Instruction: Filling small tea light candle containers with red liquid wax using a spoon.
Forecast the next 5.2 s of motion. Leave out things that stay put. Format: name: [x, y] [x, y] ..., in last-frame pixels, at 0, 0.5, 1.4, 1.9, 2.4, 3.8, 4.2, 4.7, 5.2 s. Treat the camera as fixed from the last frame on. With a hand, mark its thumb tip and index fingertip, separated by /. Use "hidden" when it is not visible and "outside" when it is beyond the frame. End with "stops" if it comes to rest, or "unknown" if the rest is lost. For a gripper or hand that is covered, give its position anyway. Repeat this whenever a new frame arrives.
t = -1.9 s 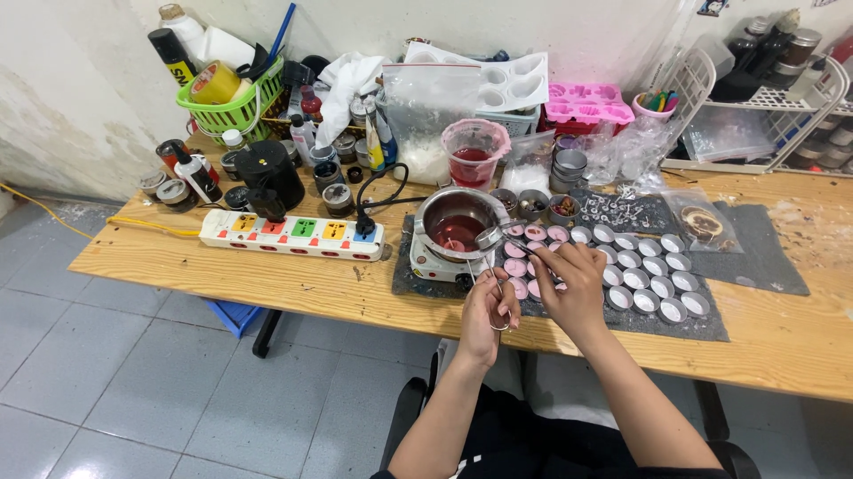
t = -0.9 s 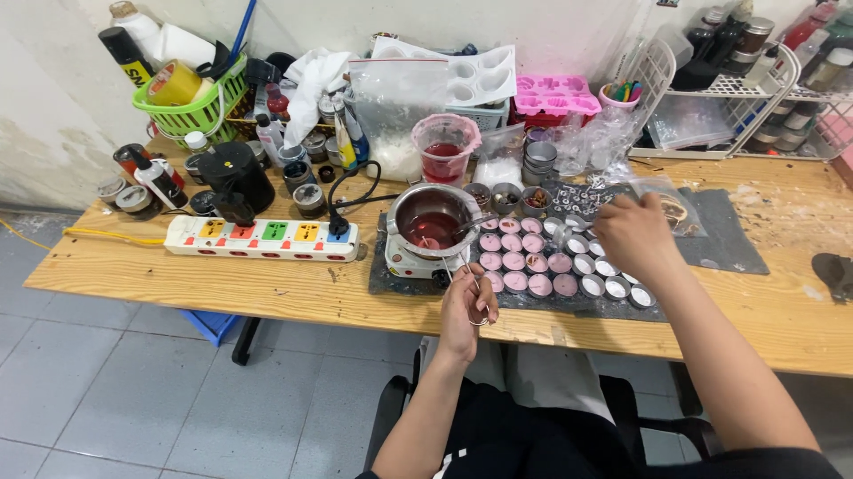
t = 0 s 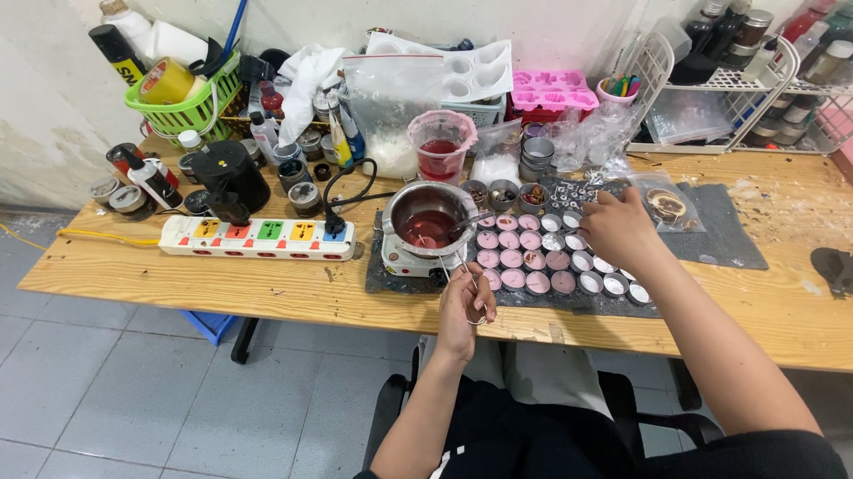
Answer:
metal tweezers: [591, 239] [592, 249] [593, 220] [462, 201] [452, 213] [444, 213] [451, 213] [500, 225] [591, 244]
tea light cup with pink wax: [557, 259] [557, 259] [555, 226] [435, 212] [429, 223] [429, 219] [435, 219] stops
right hand: [581, 236]/[592, 235] [597, 252]/[601, 249] [613, 228]/[613, 223] [480, 206]/[487, 205] [470, 217]/[471, 208] [459, 217]/[466, 216] [472, 216]/[474, 217] [520, 236]/[516, 222] [589, 256]/[599, 252]

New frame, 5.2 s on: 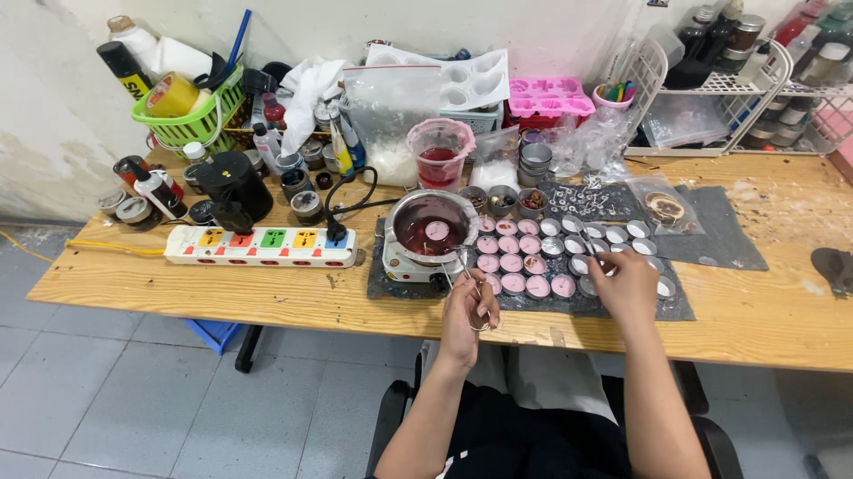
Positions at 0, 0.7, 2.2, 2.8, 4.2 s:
metal spoon: [461, 253] [456, 247] [448, 223] [450, 231] [452, 243]
metal tweezers: [590, 249] [579, 262] stops
right hand: [589, 261]/[598, 257] [463, 255]/[461, 241] [488, 213]/[476, 212] [478, 237]/[471, 227] [474, 239]/[471, 237]

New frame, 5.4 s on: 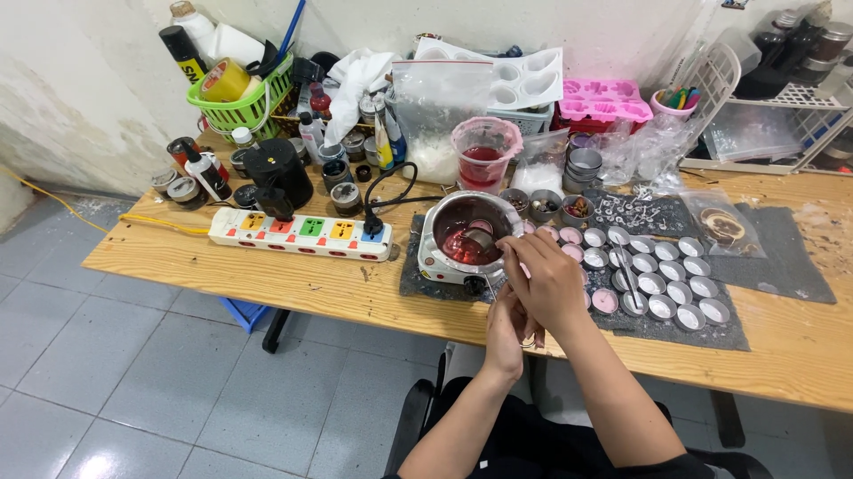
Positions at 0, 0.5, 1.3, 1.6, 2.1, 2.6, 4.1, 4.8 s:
metal spoon: [489, 241] [473, 236] [499, 226] [496, 225] [496, 226] [497, 225] [494, 223] [482, 216]
right hand: [505, 251]/[504, 244] [495, 255]/[486, 238] [517, 232]/[512, 220] [510, 234]/[510, 226] [512, 233]/[511, 226] [522, 202]/[512, 209] [507, 220]/[509, 220] [518, 178]/[506, 189]

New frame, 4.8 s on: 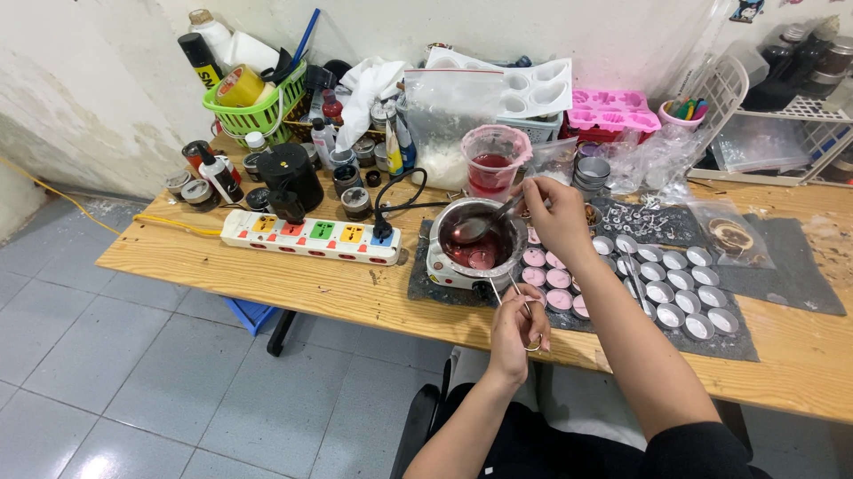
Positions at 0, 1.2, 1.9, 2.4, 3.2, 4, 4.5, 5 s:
metal spoon: [489, 220] [484, 222] [498, 249] [487, 242] [502, 253] stops
tea light cup with pink wax: [477, 253] [460, 234] [463, 239] [452, 248] hidden hidden hidden hidden
right hand: [525, 183]/[513, 193] [523, 181]/[513, 192] [518, 233]/[511, 235] [526, 219]/[511, 223] [542, 251]/[533, 249] [542, 277]/[536, 276] [543, 283]/[538, 281] [550, 271]/[540, 271]

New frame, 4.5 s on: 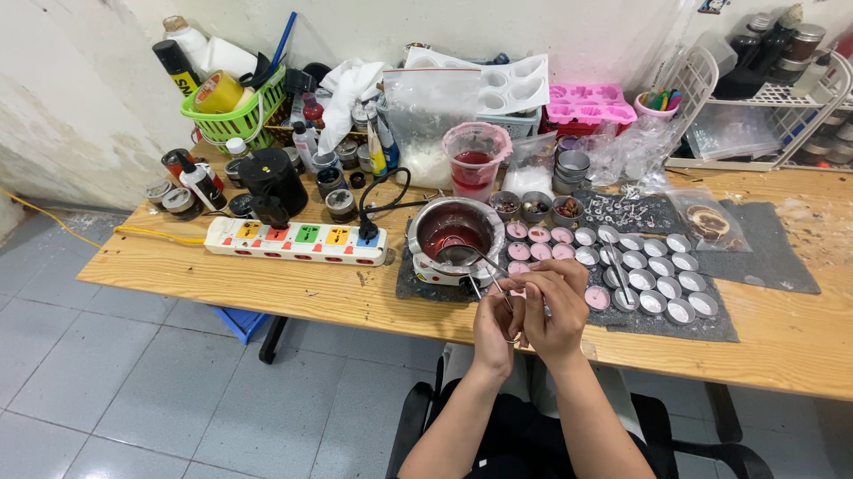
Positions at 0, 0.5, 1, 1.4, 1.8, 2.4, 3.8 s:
metal spoon: [482, 259] [485, 256] [486, 251] [567, 232] [713, 191] [686, 167] [497, 233]
right hand: [524, 279]/[519, 277] [531, 267]/[521, 268] [544, 240]/[527, 245] [620, 238]/[603, 237] [752, 202]/[737, 200] [712, 184]/[702, 183] [513, 220]/[501, 224]

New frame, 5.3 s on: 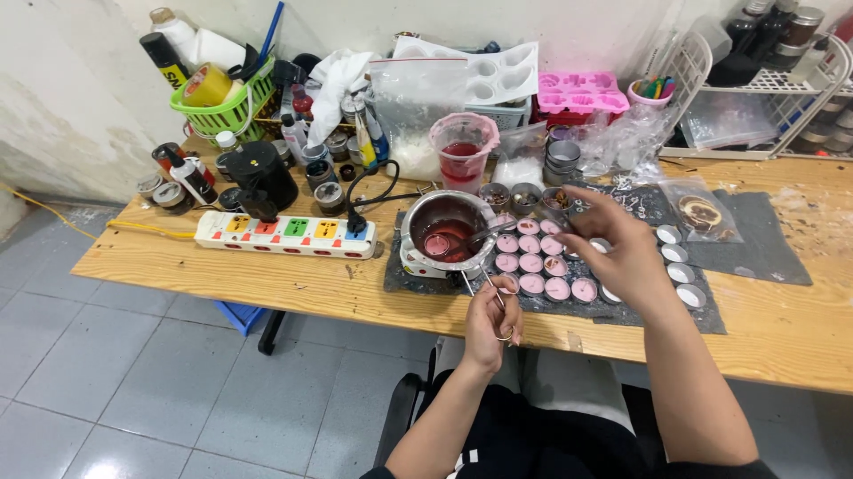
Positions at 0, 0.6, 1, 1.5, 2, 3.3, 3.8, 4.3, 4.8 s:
metal tweezers: [557, 220] [455, 238] [455, 223] [469, 219] [474, 226] [461, 227] [507, 227] [517, 228] [518, 233]
tea light cup with pink wax: [439, 243] [439, 243] [445, 234] [459, 230] [461, 239] [457, 239] [486, 232] stops
left hand: [488, 286]/[513, 292] [486, 284]/[512, 294] [487, 286]/[512, 292] [486, 285]/[513, 294] [486, 285]/[511, 293] [486, 286]/[511, 293] [477, 280]/[503, 287] [470, 275]/[498, 282] [470, 274]/[497, 281]
right hand: [567, 236]/[578, 197] [472, 237]/[482, 235] [470, 223]/[482, 225] [494, 213]/[497, 218] [488, 230]/[497, 226] [485, 217]/[484, 217] [531, 237]/[522, 227] [529, 243]/[530, 231] [528, 249]/[529, 238]

